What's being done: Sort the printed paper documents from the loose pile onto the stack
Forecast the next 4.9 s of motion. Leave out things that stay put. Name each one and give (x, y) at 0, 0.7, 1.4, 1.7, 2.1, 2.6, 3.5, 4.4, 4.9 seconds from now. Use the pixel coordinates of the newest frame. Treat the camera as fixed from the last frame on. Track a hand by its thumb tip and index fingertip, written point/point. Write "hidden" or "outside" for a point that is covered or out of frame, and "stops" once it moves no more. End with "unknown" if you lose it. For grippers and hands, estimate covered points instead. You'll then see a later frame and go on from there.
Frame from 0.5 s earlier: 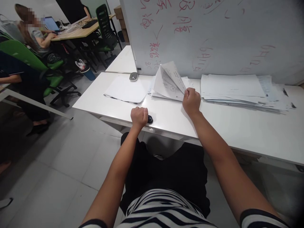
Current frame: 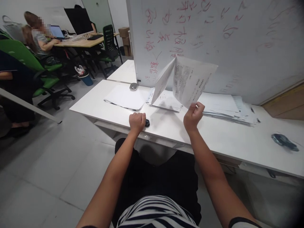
white printed paper sheets: (185, 81) (182, 122) (167, 144) (166, 144) (192, 132) (182, 125) (179, 143) (164, 143) (164, 142)
left hand: (144, 114)/(143, 120) (175, 131)/(174, 132) (163, 147)/(165, 148) (167, 152)/(170, 151) (162, 137)/(163, 129) (167, 123)/(166, 119) (144, 118)/(144, 119) (144, 117)/(142, 122) (142, 118)/(143, 122)
right hand: (193, 105)/(194, 102) (190, 146)/(185, 138) (184, 150)/(177, 148) (172, 156)/(171, 150) (202, 141)/(201, 137) (190, 132)/(190, 127) (191, 153)/(189, 155) (177, 150)/(175, 147) (177, 149)/(175, 146)

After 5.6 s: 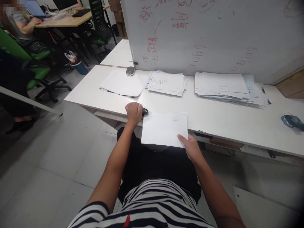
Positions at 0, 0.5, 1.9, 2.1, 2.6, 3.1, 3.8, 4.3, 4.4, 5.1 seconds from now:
white printed paper sheets: (165, 129) (165, 129) (164, 129) (165, 130) (190, 128) (194, 123) (222, 83) stops
right hand: (178, 134)/(177, 132) (178, 135)/(177, 133) (178, 136)/(176, 133) (179, 138)/(176, 135) (204, 141)/(202, 137) (208, 136)/(206, 132) (203, 79)/(211, 70) (169, 91)/(170, 88) (169, 90)/(169, 89) (170, 90)/(169, 91)

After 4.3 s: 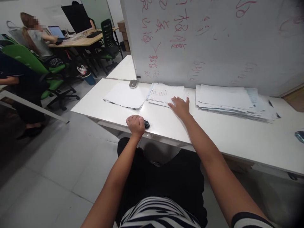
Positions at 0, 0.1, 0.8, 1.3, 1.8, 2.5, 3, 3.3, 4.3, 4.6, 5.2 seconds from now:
white paper sheets with black writing: (166, 94) (166, 94) (167, 94) (166, 95) (165, 91) (166, 91) (165, 91) (165, 94) (184, 136) (206, 149) (191, 126)
left hand: (141, 118)/(143, 121) (141, 118)/(143, 121) (141, 118)/(143, 121) (141, 118)/(143, 121) (140, 118)/(143, 121) (141, 118)/(143, 121) (141, 118)/(143, 121) (140, 118)/(143, 121) (183, 146)/(183, 131) (183, 151)/(192, 148) (166, 128)/(165, 125)
right hand: (170, 103)/(171, 100) (171, 103)/(170, 101) (171, 103)/(171, 103) (177, 102)/(173, 97) (178, 101)/(176, 98) (178, 101)/(176, 98) (178, 101)/(176, 98) (178, 102)/(174, 99) (199, 154)/(194, 144) (201, 154)/(236, 146) (204, 136)/(204, 132)

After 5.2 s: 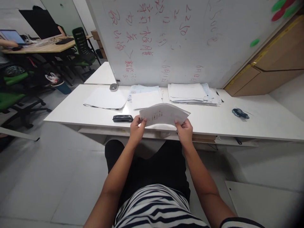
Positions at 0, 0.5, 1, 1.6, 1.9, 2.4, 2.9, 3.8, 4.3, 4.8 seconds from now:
white paper sheets with black writing: (164, 115) (165, 119) (149, 134) (147, 135) (147, 135) (146, 135) (147, 135) (147, 134) (150, 135) (161, 129)
left hand: (145, 120)/(145, 118) (133, 118)/(133, 113) (126, 113)/(124, 120) (126, 114)/(123, 120) (126, 113)/(123, 121) (126, 113)/(123, 121) (126, 114)/(124, 121) (126, 115)/(125, 120) (125, 113)/(124, 120) (123, 114)/(125, 119)
right hand: (174, 122)/(175, 119) (174, 130)/(174, 128) (163, 138)/(161, 136) (161, 137)/(159, 134) (162, 137)/(160, 133) (160, 136)/(158, 133) (160, 136)/(159, 133) (161, 136)/(159, 133) (163, 138)/(161, 135) (174, 134)/(173, 132)

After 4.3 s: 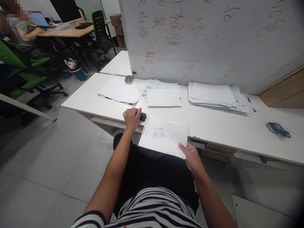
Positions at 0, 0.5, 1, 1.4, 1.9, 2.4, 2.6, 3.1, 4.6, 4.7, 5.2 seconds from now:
white paper sheets with black writing: (164, 137) (178, 133) (178, 133) (209, 93) (213, 93) stops
pale blue paper sheets with logo: (163, 98) (163, 98) (163, 98) (163, 98) (163, 98) (163, 98) (164, 97) (168, 95) (194, 123) (191, 124) (184, 122)
left hand: (139, 109)/(137, 116) (137, 110)/(138, 115) (137, 110)/(139, 115) (138, 110)/(139, 115) (137, 110)/(138, 116) (137, 111)/(139, 115) (137, 110)/(139, 115) (137, 110)/(139, 115) (164, 127)/(164, 129) (162, 125)/(161, 127) (157, 121)/(152, 124)
right hand: (179, 143)/(177, 139) (193, 141)/(191, 138) (193, 141)/(191, 137) (226, 97)/(225, 99) (174, 102)/(177, 93) (170, 108)/(170, 100) (171, 106)/(170, 102) (175, 101)/(172, 101) (179, 139)/(181, 133) (184, 138)/(185, 132) (200, 126)/(201, 121)

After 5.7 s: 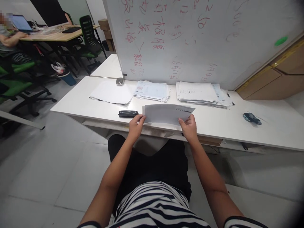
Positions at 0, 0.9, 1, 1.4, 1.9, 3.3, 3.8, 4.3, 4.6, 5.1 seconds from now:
pale blue paper sheets with logo: (168, 115) (165, 113) (165, 115) (166, 116) (164, 118) (152, 129) (152, 129) (152, 130) (153, 130) (155, 129)
left hand: (145, 118)/(145, 116) (149, 116)/(146, 112) (148, 116)/(146, 113) (149, 119)/(144, 114) (148, 120)/(144, 112) (131, 107)/(130, 114) (131, 107)/(131, 115) (134, 110)/(134, 111) (134, 109)/(133, 114) (129, 106)/(132, 113)
right hand: (178, 119)/(182, 115) (176, 120)/(180, 112) (177, 119)/(180, 115) (176, 120)/(181, 115) (176, 126)/(175, 122) (165, 132)/(164, 128) (164, 132)/(163, 127) (164, 133)/(164, 128) (164, 133)/(164, 128) (168, 133)/(168, 130)

